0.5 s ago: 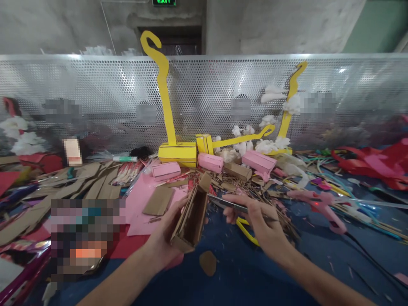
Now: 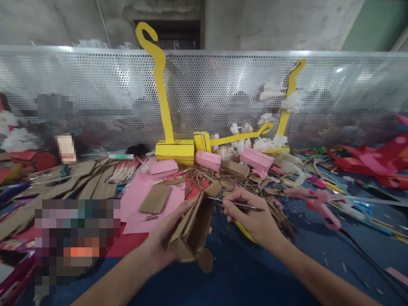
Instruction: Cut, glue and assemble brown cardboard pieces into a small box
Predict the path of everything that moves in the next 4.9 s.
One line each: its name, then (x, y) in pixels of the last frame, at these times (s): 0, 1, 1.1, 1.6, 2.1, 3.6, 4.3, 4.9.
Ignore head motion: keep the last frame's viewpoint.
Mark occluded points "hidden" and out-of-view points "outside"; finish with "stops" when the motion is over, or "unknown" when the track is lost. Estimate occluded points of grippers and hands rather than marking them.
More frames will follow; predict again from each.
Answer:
slim metal craft knife: (237, 205) (238, 206) (239, 206) (235, 206) (234, 209) (224, 205) stops

